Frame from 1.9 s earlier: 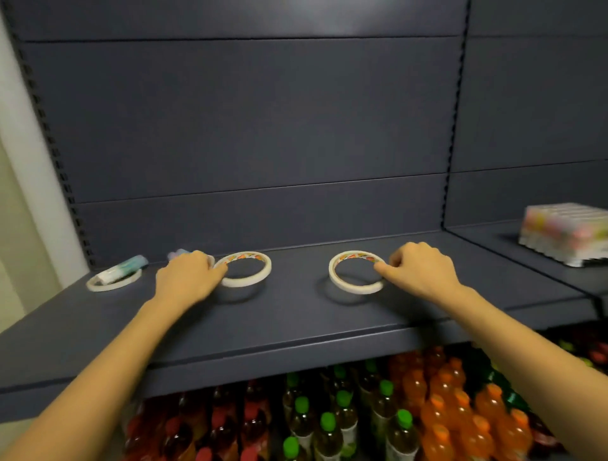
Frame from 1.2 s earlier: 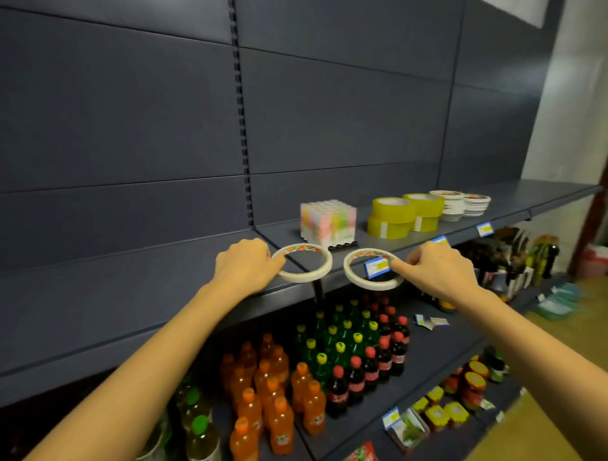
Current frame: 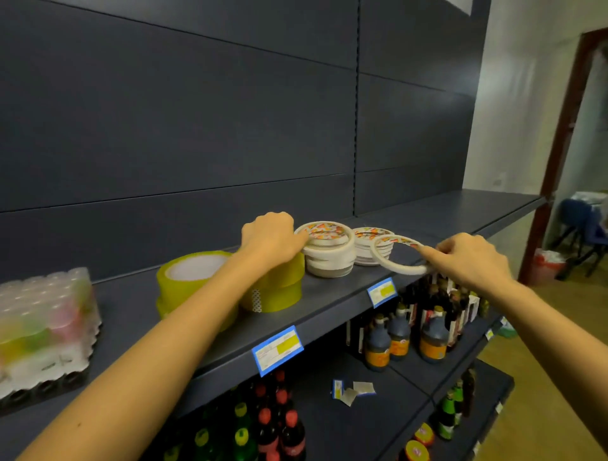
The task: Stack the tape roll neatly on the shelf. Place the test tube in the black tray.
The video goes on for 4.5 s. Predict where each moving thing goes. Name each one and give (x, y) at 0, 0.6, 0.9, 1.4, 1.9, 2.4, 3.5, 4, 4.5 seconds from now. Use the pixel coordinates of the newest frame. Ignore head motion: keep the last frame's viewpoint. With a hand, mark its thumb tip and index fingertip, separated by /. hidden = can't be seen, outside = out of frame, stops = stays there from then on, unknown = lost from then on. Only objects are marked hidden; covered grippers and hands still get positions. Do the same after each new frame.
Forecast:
thin white tape roll: (324, 237) (334, 229) (328, 230) stops
thin white tape roll: (401, 254) (372, 227) (374, 232) stops
left hand: (303, 225)/(287, 240) (311, 217)/(300, 228) (291, 208)/(270, 208) outside unknown
right hand: (414, 239)/(432, 265) (382, 214)/(397, 230) (363, 201)/(377, 210) (152, 289)/(115, 289) unknown

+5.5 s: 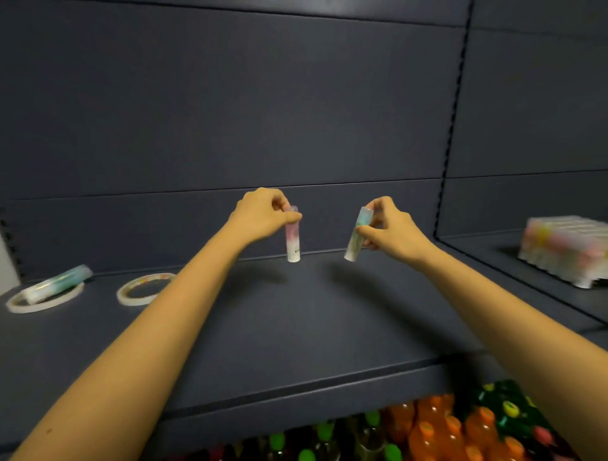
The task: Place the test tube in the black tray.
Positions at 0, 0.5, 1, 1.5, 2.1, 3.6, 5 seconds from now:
pink and white tube: (293, 235) (558, 255) outside (607, 266) hidden hidden hidden
teal and white tube: (358, 234) outside outside outside hidden hidden hidden
teal and white tube: (57, 285) (57, 285) (57, 285) (57, 285) (57, 285) (57, 285) (81, 277)
left hand: (302, 213)/(292, 217) (583, 235)/(571, 235) outside outside/(606, 249) (564, 258)/(536, 244) outside (83, 274)/(73, 259)
right hand: (357, 227)/(364, 213) outside outside outside outside/(602, 214) (179, 282)/(189, 276) (169, 264)/(191, 278)

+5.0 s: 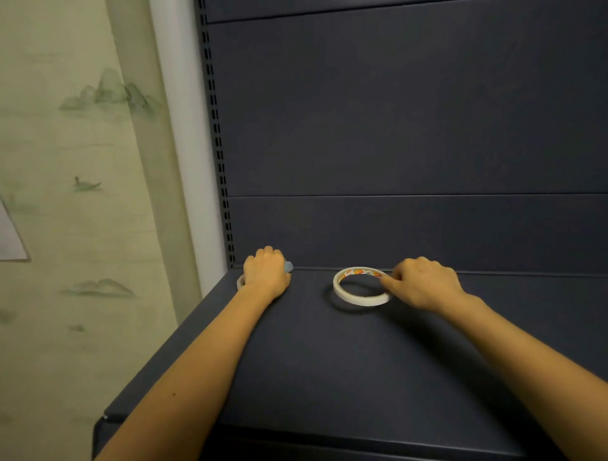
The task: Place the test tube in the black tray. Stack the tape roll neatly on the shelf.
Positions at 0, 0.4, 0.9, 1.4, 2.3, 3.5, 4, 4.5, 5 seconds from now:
thin white tape roll: (363, 286) (416, 288) outside outside outside outside outside outside hidden
teal and white tube: (281, 269) (317, 261) outside outside outside hidden hidden hidden hidden
left hand: (287, 267)/(276, 252) (328, 245)/(312, 241) outside outside outside outside outside outside unknown
right hand: (379, 270)/(395, 287) (437, 275)/(460, 301) outside outside outside unknown

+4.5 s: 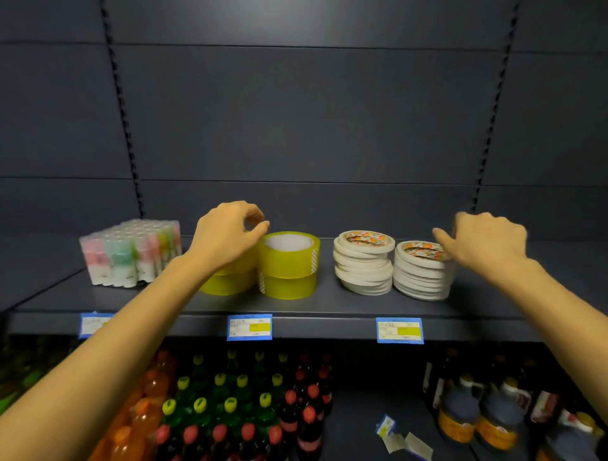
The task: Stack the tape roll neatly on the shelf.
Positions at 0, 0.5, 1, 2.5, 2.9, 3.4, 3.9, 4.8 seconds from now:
left hand: (267, 216)/(264, 215) (25, 297)/(20, 296) outside outside outside outside outside outside
right hand: (435, 222)/(461, 228) (128, 260)/(143, 261) outside outside outside outside outside outside

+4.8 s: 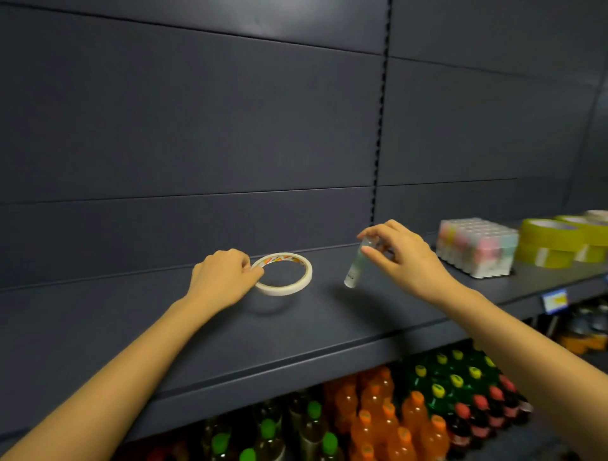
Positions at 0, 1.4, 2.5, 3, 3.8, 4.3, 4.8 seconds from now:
thin white tape roll: (281, 274) (487, 216) outside outside outside outside outside
teal and white tube: (360, 262) (529, 251) hidden hidden hidden hidden hidden
left hand: (257, 262)/(242, 278) (471, 206)/(457, 219) outside outside outside outside outside
right hand: (361, 246)/(356, 237) (526, 234)/(516, 227) outside outside outside outside outside/(605, 214)

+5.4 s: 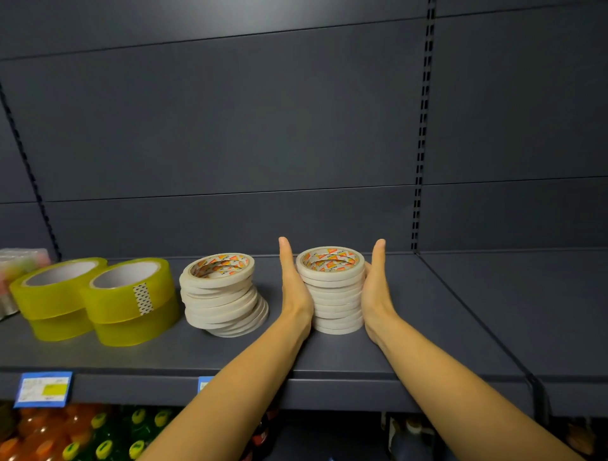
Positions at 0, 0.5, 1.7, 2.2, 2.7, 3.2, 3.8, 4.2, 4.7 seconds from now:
thin white tape roll: (219, 270) (219, 270) (219, 270) (219, 270) (229, 266) (245, 263) stops
stack of white tape rolls: (222, 296) (222, 296) (222, 296) (222, 296) (228, 292) (242, 286) (242, 289) stops
left hand: (285, 238)/(335, 255) (292, 238)/(340, 256) (292, 241)/(332, 259) (168, 244)/(172, 227) (183, 256)/(225, 263) (203, 242)/(247, 256) (197, 238)/(251, 258) (201, 240)/(252, 259) (216, 240)/(249, 262)
right hand: (376, 239)/(333, 259) (371, 238)/(338, 245) (383, 241)/(345, 257) (289, 218)/(269, 213) (280, 250)/(248, 263) (282, 244)/(259, 262) (286, 243)/(256, 259) (285, 243)/(260, 259) (279, 240)/(258, 256)

